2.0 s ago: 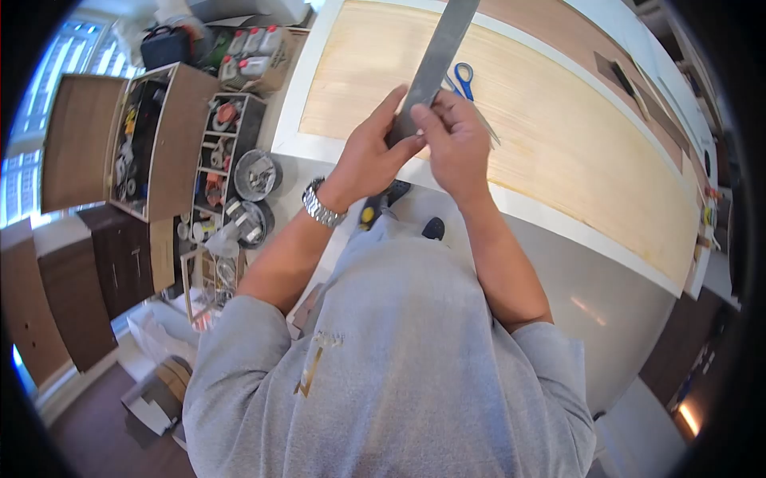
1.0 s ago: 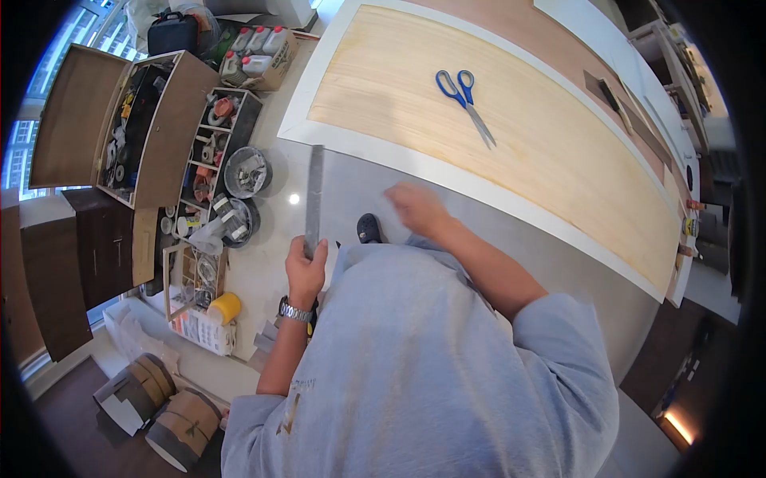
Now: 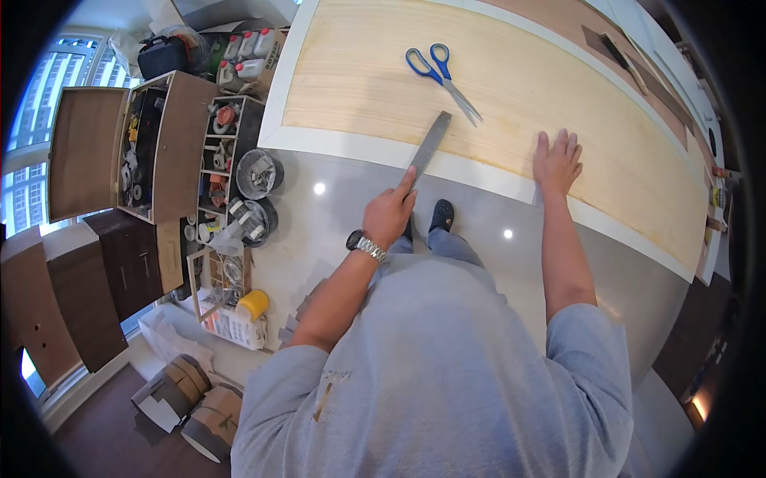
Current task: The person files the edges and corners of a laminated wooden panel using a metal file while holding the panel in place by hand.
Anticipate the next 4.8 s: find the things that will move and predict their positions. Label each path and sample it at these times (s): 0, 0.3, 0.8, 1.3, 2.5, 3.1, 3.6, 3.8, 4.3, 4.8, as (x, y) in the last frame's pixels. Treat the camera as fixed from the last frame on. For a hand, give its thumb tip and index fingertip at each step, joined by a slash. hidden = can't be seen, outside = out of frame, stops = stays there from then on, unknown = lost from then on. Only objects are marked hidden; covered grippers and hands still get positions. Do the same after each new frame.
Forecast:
flat metal file with black and yellow handle: (421, 159) (405, 174) (401, 169) (398, 156) (387, 145) (410, 180) (281, 248) (279, 258) (366, 213) (438, 178)
left hand: (412, 195)/(411, 168) (396, 211)/(396, 185) (393, 208)/(391, 181) (393, 194)/(389, 167) (381, 186)/(377, 160) (401, 212)/(390, 178) (297, 266)/(278, 254) (299, 274)/(284, 261) (366, 243)/(352, 215) (430, 213)/(431, 187)

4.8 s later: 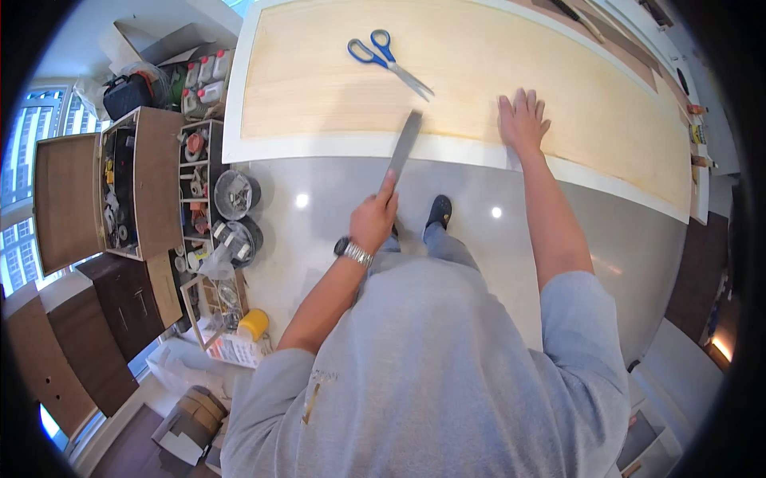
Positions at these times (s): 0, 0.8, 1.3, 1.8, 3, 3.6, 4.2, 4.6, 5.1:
flat metal file with black and yellow handle: (399, 159) (385, 168) (389, 156) (392, 140) (410, 135) (341, 211) (324, 207) (355, 196) (398, 197)
left hand: (397, 196)/(392, 169) (387, 209)/(378, 184) (391, 195)/(383, 170) (391, 184)/(383, 157) (407, 175)/(402, 148) (354, 239)/(343, 236) (335, 236)/(327, 234) (360, 224)/(341, 199) (406, 228)/(388, 206)

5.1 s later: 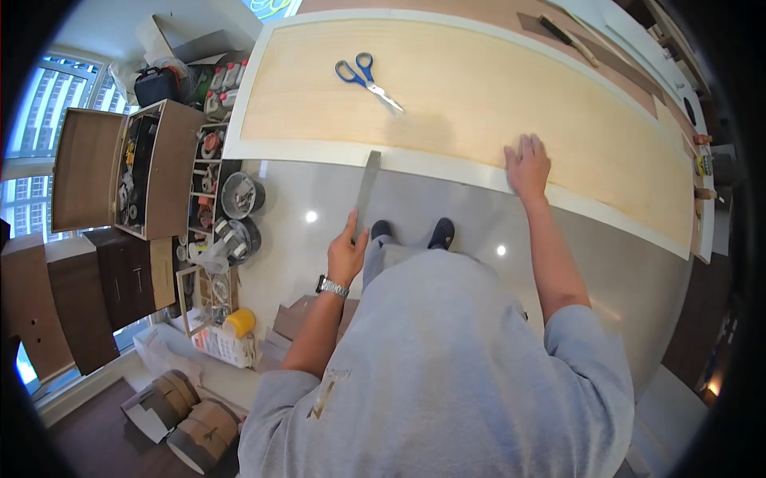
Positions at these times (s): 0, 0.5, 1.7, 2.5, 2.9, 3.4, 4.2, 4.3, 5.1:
flat metal file with black and yellow handle: (363, 203) (385, 171) (355, 183) (368, 165) (372, 158) (346, 167) (252, 217) (256, 221) (341, 210)
left hand: (367, 233)/(353, 210) (381, 206)/(377, 182) (357, 215)/(351, 192) (364, 197)/(360, 174) (369, 188)/(364, 164) (342, 198)/(338, 177) (265, 238)/(247, 223) (271, 242)/(252, 227) (341, 241)/(328, 217)
right hand: (507, 152)/(523, 139) (489, 138)/(522, 122) unknown

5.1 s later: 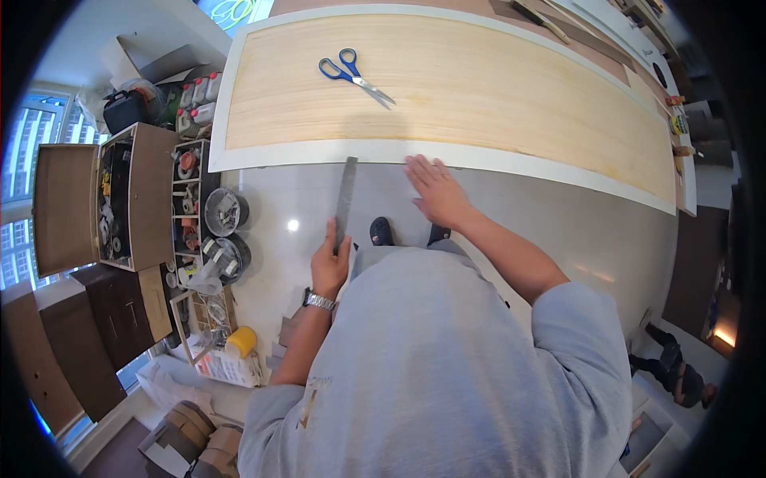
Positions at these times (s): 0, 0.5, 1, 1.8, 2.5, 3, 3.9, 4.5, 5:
flat metal file with black and yellow handle: (343, 209) (396, 161) (403, 152) (405, 180) (417, 174) (418, 183) (400, 184) (421, 179) (443, 180)
left hand: (348, 240)/(330, 218) (395, 194)/(387, 171) (401, 189)/(393, 166) (407, 213)/(399, 189) (418, 209)/(411, 186) (418, 216)/(411, 193) (408, 215)/(398, 192) (423, 214)/(416, 190) (443, 216)/(438, 192)
right hand: (416, 201)/(407, 168) (494, 117)/(511, 102) unknown

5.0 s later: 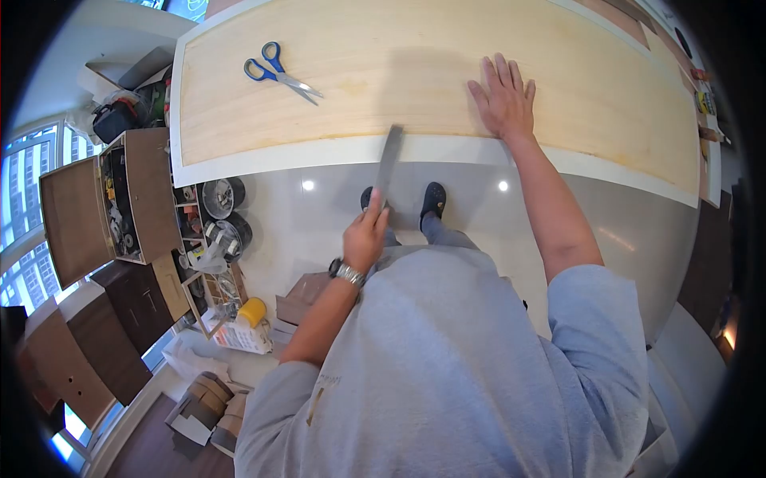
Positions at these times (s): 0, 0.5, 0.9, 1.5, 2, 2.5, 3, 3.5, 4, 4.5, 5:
flat metal file with black and yellow handle: (384, 174) (386, 181) (387, 187) (383, 187) (350, 195) (230, 257) (328, 273) (333, 255) (349, 270) (366, 259) (360, 273)
left hand: (386, 216)/(377, 190) (392, 219)/(380, 194) (398, 220)/(384, 194) (394, 221)/(381, 196) (359, 225)/(341, 210) (227, 261)/(227, 252) (310, 301)/(305, 290) (325, 286)/(320, 277) (343, 294)/(339, 286) (359, 284)/(356, 276) (355, 298)/(350, 291)

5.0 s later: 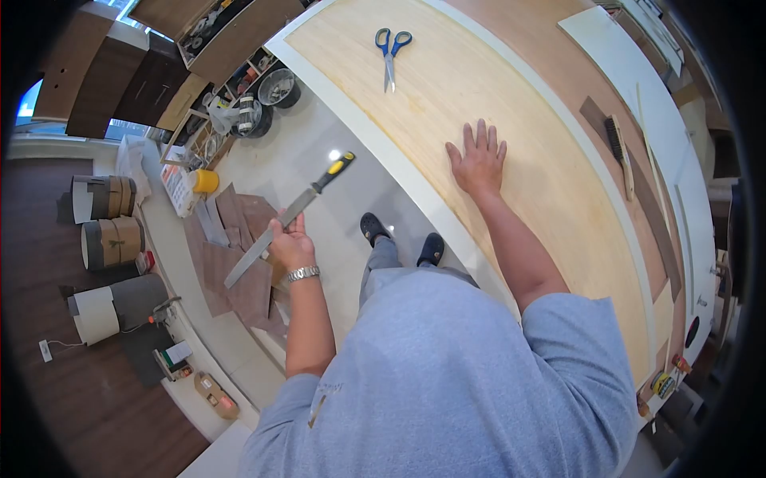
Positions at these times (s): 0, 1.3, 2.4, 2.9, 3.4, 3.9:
flat metal file with black and yellow handle: (292, 212) (316, 223) (332, 239) (322, 246) (330, 241) (285, 215)
left hand: (272, 221)/(275, 216) (292, 230)/(296, 225) (308, 246)/(314, 241) (299, 255)/(304, 248) (303, 250)/(308, 244) (266, 226)/(271, 220)

